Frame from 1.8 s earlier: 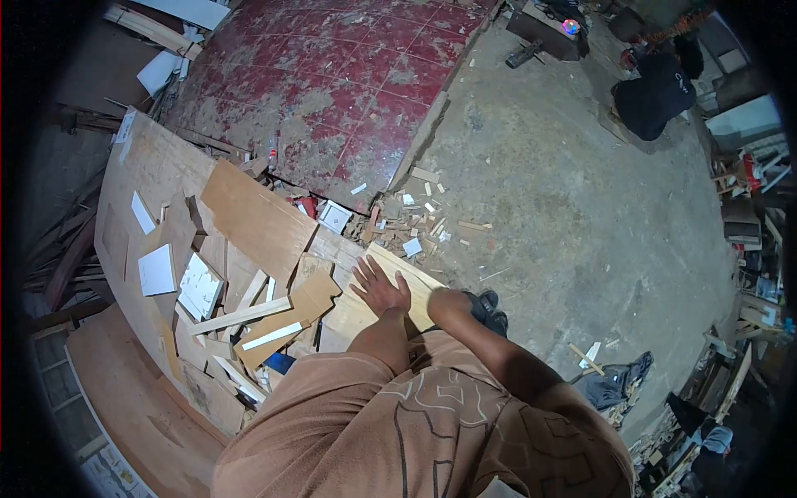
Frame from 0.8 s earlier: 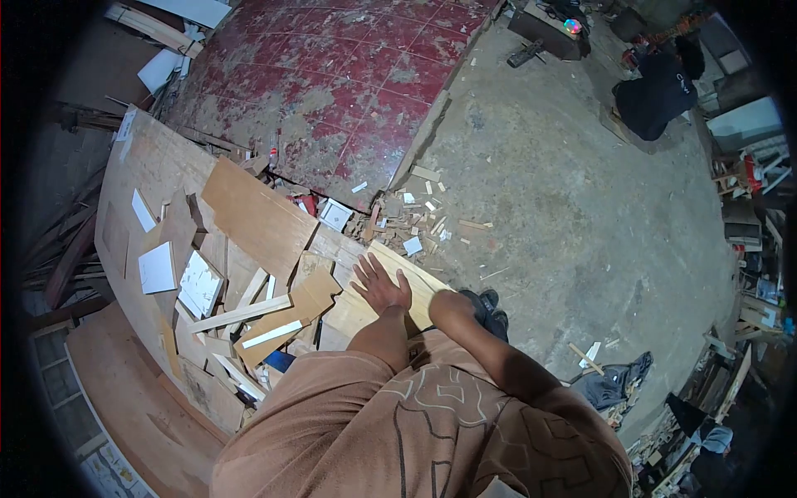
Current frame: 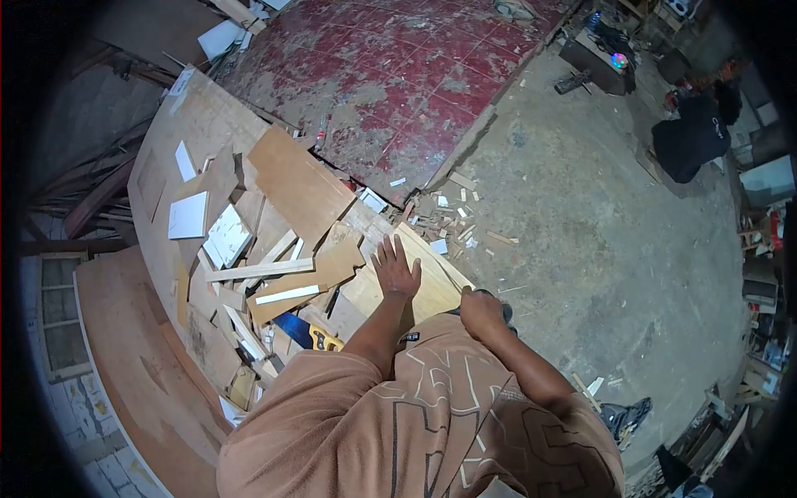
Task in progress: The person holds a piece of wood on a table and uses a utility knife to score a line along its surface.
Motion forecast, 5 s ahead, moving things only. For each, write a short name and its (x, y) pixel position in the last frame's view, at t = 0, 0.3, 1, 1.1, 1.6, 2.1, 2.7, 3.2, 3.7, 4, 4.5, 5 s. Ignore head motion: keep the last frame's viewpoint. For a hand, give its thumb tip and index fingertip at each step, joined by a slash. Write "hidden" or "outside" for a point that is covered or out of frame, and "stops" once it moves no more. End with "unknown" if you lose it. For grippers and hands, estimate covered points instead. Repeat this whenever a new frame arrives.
utility knife: (462, 291) (460, 290) (453, 288) (453, 286) (465, 297) (461, 292) (456, 284) (464, 289) (454, 285) (448, 275) stops
left hand: (417, 259)/(393, 236) (420, 261)/(395, 239) (444, 290)/(394, 248) stops
right hand: (470, 303)/(471, 298) (467, 299)/(470, 296) (460, 303)/(462, 303) (460, 298)/(463, 299) (466, 300)/(468, 302) (464, 298)/(467, 297) (457, 296)/(459, 298) (465, 302)/(467, 304) (455, 300)/(459, 299) (450, 285)/(453, 284) (456, 291)/(459, 292) (451, 287)/(454, 287)

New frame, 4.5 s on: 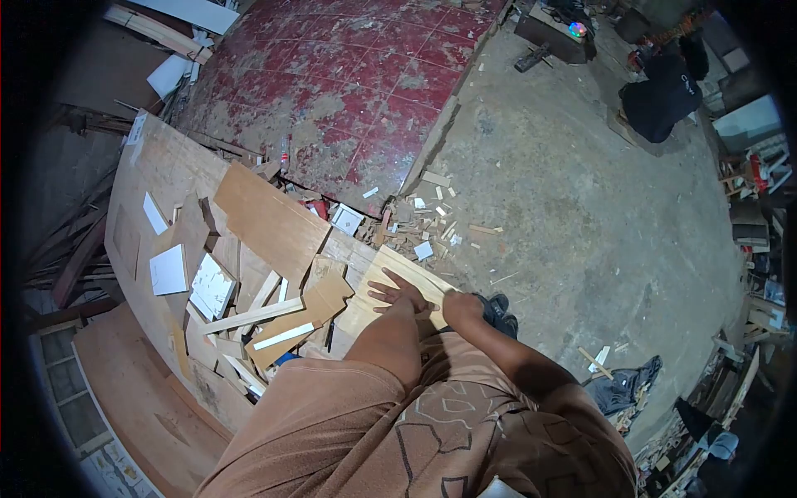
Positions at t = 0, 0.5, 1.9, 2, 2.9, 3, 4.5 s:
right hand: (451, 305)/(453, 305) (445, 303)/(447, 301) (440, 296)/(443, 294) (449, 305)/(452, 303) (447, 305)/(449, 303) (441, 297)/(443, 296) (438, 295)/(440, 296)

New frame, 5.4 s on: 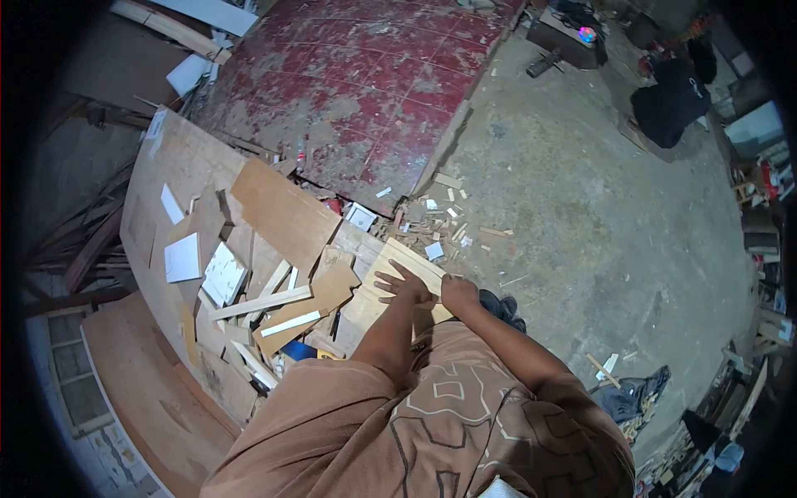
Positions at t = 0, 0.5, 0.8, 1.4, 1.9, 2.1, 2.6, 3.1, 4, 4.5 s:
utility knife: (443, 278) (442, 279) (446, 283) (459, 296) (445, 284) (461, 295) (463, 304) (462, 303) (436, 276) (459, 294)
left hand: (439, 296)/(386, 263) (407, 264)/(378, 246) stops
right hand: (445, 288)/(448, 285) (448, 286)/(450, 285) (452, 290)/(454, 289) (465, 306)/(467, 308) (450, 291)/(453, 291) (463, 308)/(467, 307) (469, 312)/(471, 315) (468, 309)/(469, 311) (440, 283)/(443, 284) (464, 306)/(466, 305)

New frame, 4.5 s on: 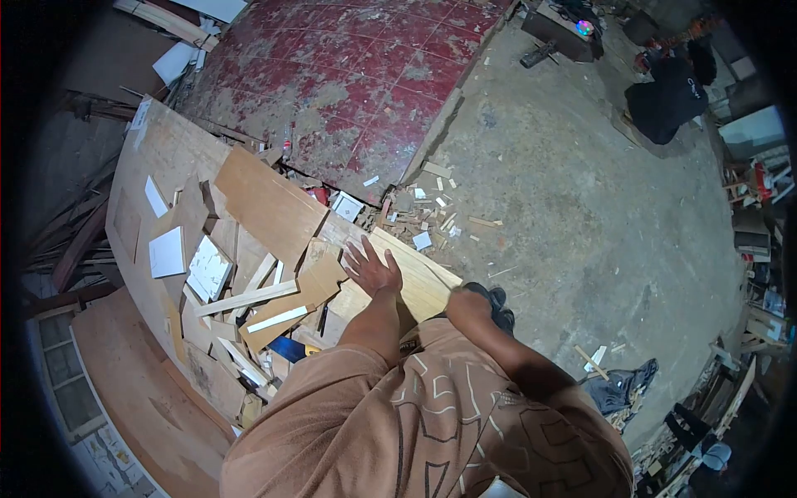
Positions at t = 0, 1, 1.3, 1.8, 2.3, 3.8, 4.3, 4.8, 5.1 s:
utility knife: (450, 289) (438, 277) (439, 278) (442, 281) (439, 279) (432, 269) (431, 275) (440, 279) (455, 295)
right hand: (455, 301)/(457, 300) (443, 286)/(445, 288) (445, 289)/(446, 289) (446, 293)/(447, 293) (444, 291)/(445, 290) (438, 277)/(440, 274) (436, 283)/(439, 284) (445, 286)/(447, 287) (467, 307)/(468, 307)

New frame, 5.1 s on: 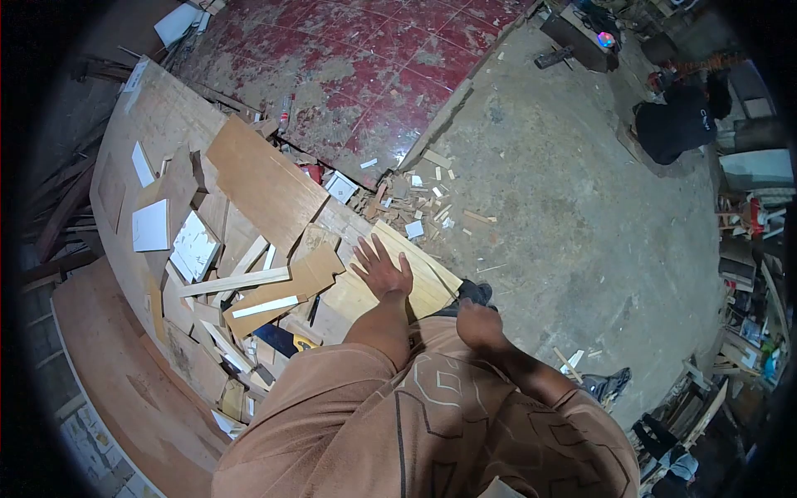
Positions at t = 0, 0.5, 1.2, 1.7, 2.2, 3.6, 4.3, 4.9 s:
utility knife: (456, 298) (458, 299) (436, 272) (436, 273) (450, 291) (444, 286) (445, 282) (463, 304)
right hand: (467, 311)/(467, 310) (462, 306)/(464, 303) (443, 284)/(445, 284) (443, 285)/(445, 283) (456, 302)/(459, 299) (449, 298)/(452, 295) (451, 290)/(453, 288) (469, 312)/(469, 311)

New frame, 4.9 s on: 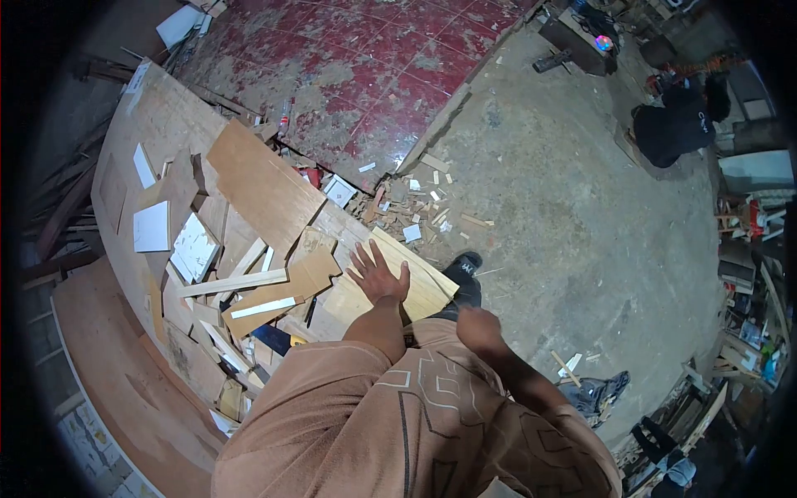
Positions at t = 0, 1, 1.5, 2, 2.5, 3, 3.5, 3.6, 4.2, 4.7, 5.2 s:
utility knife: (457, 306) (451, 301) (452, 302) (459, 308) (452, 299) (453, 301) (456, 305) (458, 304) (446, 296) (442, 290) (450, 298)
right hand: (462, 315)/(463, 313) (455, 313)/(456, 312) (458, 314)/(459, 313) (465, 318)/(466, 316) (459, 311)/(461, 309) (460, 311)/(462, 311) (464, 314)/(465, 314) (463, 315)/(464, 315) (451, 307)/(454, 308) (446, 302)/(448, 302) (455, 308)/(457, 309)

